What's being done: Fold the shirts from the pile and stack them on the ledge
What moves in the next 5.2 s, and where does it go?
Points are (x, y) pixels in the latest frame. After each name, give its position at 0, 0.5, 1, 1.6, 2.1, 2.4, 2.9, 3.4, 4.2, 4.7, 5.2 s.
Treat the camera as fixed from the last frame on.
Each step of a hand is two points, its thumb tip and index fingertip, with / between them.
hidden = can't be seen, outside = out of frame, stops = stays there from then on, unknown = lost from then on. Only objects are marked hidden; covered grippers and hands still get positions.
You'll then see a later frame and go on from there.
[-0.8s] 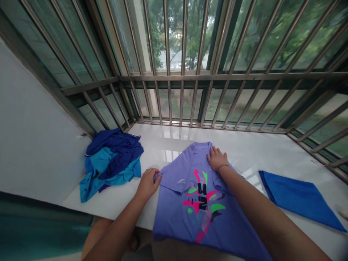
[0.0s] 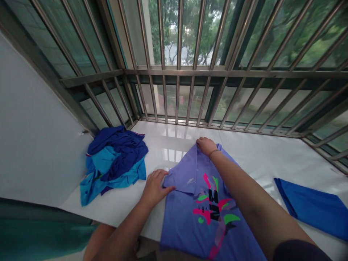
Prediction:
lavender printed T-shirt: (207, 199) (207, 201) (218, 204) (216, 204) (214, 204) (214, 205) (214, 206) (214, 203) (208, 200) stops
left hand: (174, 186)/(169, 174) (171, 182)/(170, 178) (163, 180)/(166, 175) (173, 184)/(168, 176) (169, 183)/(169, 177) (167, 180)/(168, 181) (171, 178)/(167, 176) (168, 167)/(168, 163) (171, 173)/(173, 172) (168, 168)/(167, 171) (170, 169)/(171, 168)
right hand: (198, 144)/(197, 144) (196, 143)/(195, 141) (186, 203)/(183, 199) (198, 177)/(193, 174) (201, 183)/(196, 176) (173, 190)/(175, 185) (182, 178)/(181, 180) (186, 177)/(183, 178) (190, 163)/(189, 154) (191, 150)/(194, 142) (192, 165)/(195, 162)

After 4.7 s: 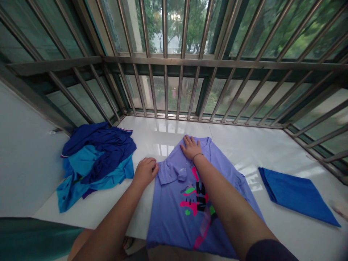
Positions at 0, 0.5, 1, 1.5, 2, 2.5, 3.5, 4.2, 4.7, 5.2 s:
lavender printed T-shirt: (196, 192) (196, 192) (200, 195) (200, 195) (199, 194) (198, 193) (201, 197) (200, 203) (196, 189) (200, 188)
left hand: (157, 164)/(157, 168) (159, 166)/(161, 164) (158, 168)/(158, 165) (156, 167)/(158, 165) (155, 166)/(157, 165) (156, 164)/(157, 164) (187, 142)/(186, 142) (177, 162)/(174, 156) (177, 144)/(173, 142) (167, 168)/(169, 168)
right hand: (181, 145)/(184, 137) (181, 160)/(185, 157) (190, 169)/(187, 168) (210, 187)/(208, 176) (221, 212)/(222, 194) (221, 212)/(221, 195) (218, 144)/(217, 144) (222, 166)/(220, 160) (218, 148)/(218, 148) (234, 177)/(229, 175)

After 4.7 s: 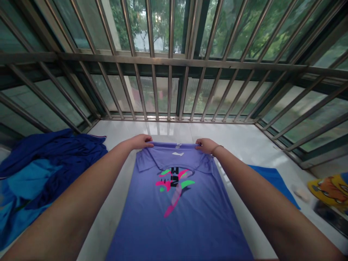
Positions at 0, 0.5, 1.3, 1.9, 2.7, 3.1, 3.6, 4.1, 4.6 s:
lavender printed T-shirt: (175, 192) (176, 192) (174, 193) (174, 191) (175, 193) (174, 191) (177, 209) (174, 205) (175, 204)
left hand: (154, 146)/(150, 145) (141, 174)/(144, 173) (126, 173)/(126, 171) (136, 161)/(135, 166) (144, 163)/(140, 165) (135, 169)/(137, 165) (136, 197)/(141, 186) (139, 164)/(139, 160) (140, 159)/(139, 156)
right hand: (196, 147)/(196, 146) (209, 175)/(205, 174) (209, 208)/(205, 197) (201, 230)/(196, 221) (201, 228)/(197, 221) (201, 228)/(197, 220) (211, 244)/(206, 235) (214, 207)/(209, 201) (213, 208)/(210, 204)

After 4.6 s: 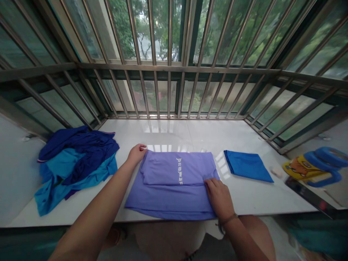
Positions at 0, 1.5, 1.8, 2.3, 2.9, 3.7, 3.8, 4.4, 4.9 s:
lavender printed T-shirt: (176, 183) (178, 184) (177, 183) (177, 184) (177, 183) (180, 171) (180, 175) (180, 177) (164, 178)
left hand: (146, 150)/(145, 148) (158, 166)/(157, 158) (153, 179)/(152, 179) (146, 182)/(145, 181) (152, 156)/(151, 155) (145, 168)/(147, 167) (143, 187)/(147, 186) (141, 171)/(139, 168) (142, 174)/(142, 171)
right hand: (207, 185)/(204, 183) (206, 161)/(205, 159) (211, 182)/(207, 180) (207, 191)/(208, 193) (204, 157)/(205, 157) (218, 162)/(212, 158) (223, 182)/(214, 179) (215, 174)/(220, 175) (184, 160)/(185, 157)

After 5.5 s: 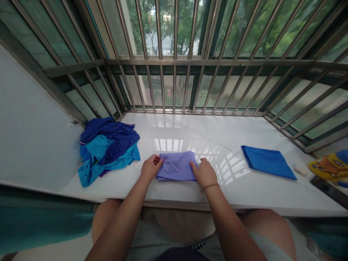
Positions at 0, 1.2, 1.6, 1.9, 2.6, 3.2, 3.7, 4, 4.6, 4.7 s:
lavender printed T-shirt: (177, 166) (261, 159) (267, 161) stops
navy polo shirt: (114, 136) (114, 136) (114, 136) (114, 136) (114, 136) (114, 136) (114, 136) (114, 135) (173, 179) (173, 178)
left hand: (163, 160)/(160, 160) (160, 160)/(159, 162) (156, 157)/(154, 156) (144, 155)/(143, 154) (116, 163)/(121, 159) (117, 162)/(122, 158) (106, 153)/(112, 157) (126, 140)/(125, 146) (194, 226)/(198, 216) (183, 208)/(186, 204)
right hand: (191, 161)/(196, 160) (266, 156)/(273, 157) (229, 189)/(226, 183) (230, 189)/(227, 182) (230, 190)/(226, 182) (229, 190)/(226, 182) (229, 190)/(226, 182) (229, 189)/(226, 182) (198, 203)/(192, 190) (199, 202)/(193, 190)

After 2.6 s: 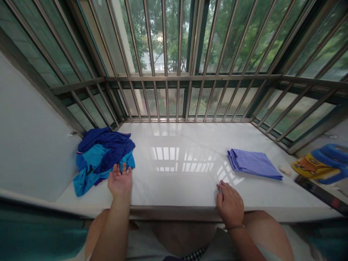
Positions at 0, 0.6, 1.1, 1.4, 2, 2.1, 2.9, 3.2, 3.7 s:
navy polo shirt: (110, 145) (110, 145) (110, 145) (111, 144) (166, 184) (166, 183) (182, 193) (194, 192) (198, 199)
left hand: (111, 171)/(116, 167) (112, 170)/(117, 166) (101, 162)/(107, 165) (122, 149)/(120, 154) (186, 230)/(190, 220) (175, 212)/(179, 209) (169, 182)/(167, 187) (131, 180)/(137, 178) (141, 184)/(137, 181)
right hand: (220, 193)/(217, 186) (220, 193)/(217, 186) (220, 193)/(217, 186) (220, 192)/(217, 186) (191, 208)/(184, 194) (191, 206)/(186, 195) (205, 211)/(201, 212) (245, 194)/(239, 191) (251, 216)/(246, 222)

